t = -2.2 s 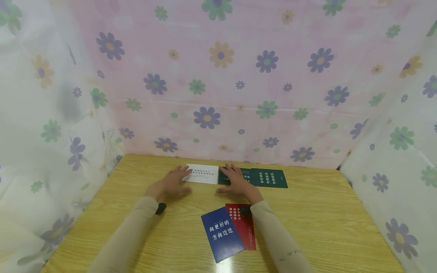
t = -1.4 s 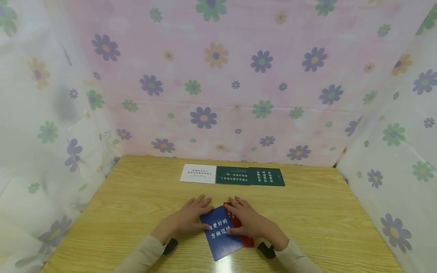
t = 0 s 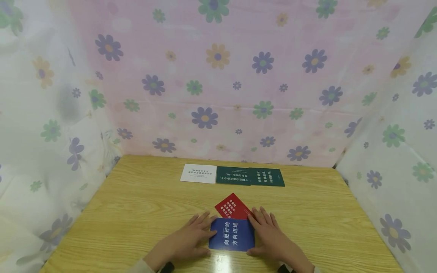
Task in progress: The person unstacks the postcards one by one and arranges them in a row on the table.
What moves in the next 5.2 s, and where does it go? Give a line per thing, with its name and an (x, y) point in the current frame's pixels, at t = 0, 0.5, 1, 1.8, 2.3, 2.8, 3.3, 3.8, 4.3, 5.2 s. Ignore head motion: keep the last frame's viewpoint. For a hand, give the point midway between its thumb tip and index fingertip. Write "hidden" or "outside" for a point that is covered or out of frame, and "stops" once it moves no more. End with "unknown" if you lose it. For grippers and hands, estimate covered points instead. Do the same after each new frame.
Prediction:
blue postcard: (231, 234) (232, 234) (232, 235) (232, 233) (232, 231) (236, 229) (242, 226) (249, 222) (255, 220) (267, 214)
left hand: (210, 242) (209, 233) (209, 234) (209, 231) (210, 229) (213, 227) (220, 223) (228, 220) (234, 217) (246, 212)
right hand: (241, 234) (247, 235) (246, 237) (247, 234) (248, 233) (252, 232) (258, 228) (265, 224) (270, 222) (280, 216)

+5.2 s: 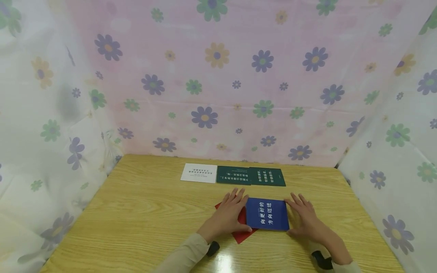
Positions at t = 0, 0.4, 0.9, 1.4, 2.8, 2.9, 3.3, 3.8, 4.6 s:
blue postcard: (267, 214) (271, 211) (275, 207) (279, 204) (293, 186) (294, 186) (298, 183) (302, 180) (302, 178)
left hand: (246, 212) (250, 209) (254, 205) (258, 201) (275, 185) (276, 184) (279, 181) (283, 178) (284, 177)
right hand: (280, 216) (284, 214) (288, 211) (292, 206) (305, 189) (306, 189) (309, 185) (313, 182) (313, 180)

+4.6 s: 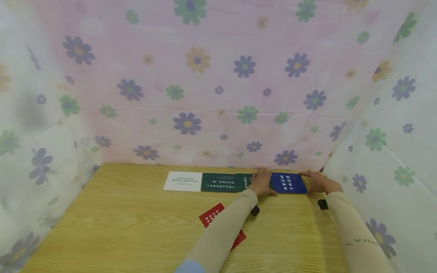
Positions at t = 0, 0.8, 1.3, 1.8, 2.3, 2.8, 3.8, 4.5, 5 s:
red postcard: (223, 227) (223, 227) (223, 227) (222, 227) (218, 230) (218, 232) (218, 234) (215, 235) (214, 233)
left hand: (271, 183) (268, 189) (240, 207) (215, 220) (202, 232) (192, 234) stops
right hand: (299, 185) (293, 186) (264, 207) (230, 241) (225, 242) (231, 234) (233, 233) (231, 235) (230, 235)

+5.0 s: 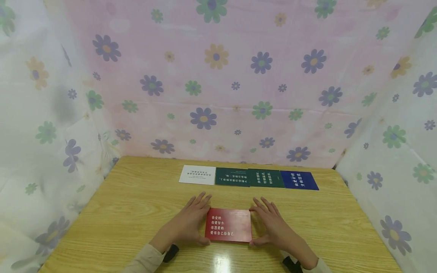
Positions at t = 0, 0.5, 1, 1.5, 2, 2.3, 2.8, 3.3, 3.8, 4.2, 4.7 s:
red postcard: (228, 224) (228, 224) (227, 223) (225, 223) (222, 222) (221, 220) (216, 218) (213, 218) (208, 218) (203, 217) (197, 214)

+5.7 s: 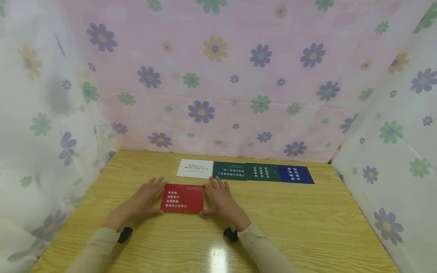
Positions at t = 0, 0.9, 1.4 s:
red postcard: (182, 198) (171, 182) (166, 172)
left hand: (161, 197) (150, 181) (146, 172)
right hand: (197, 199) (184, 182) (178, 171)

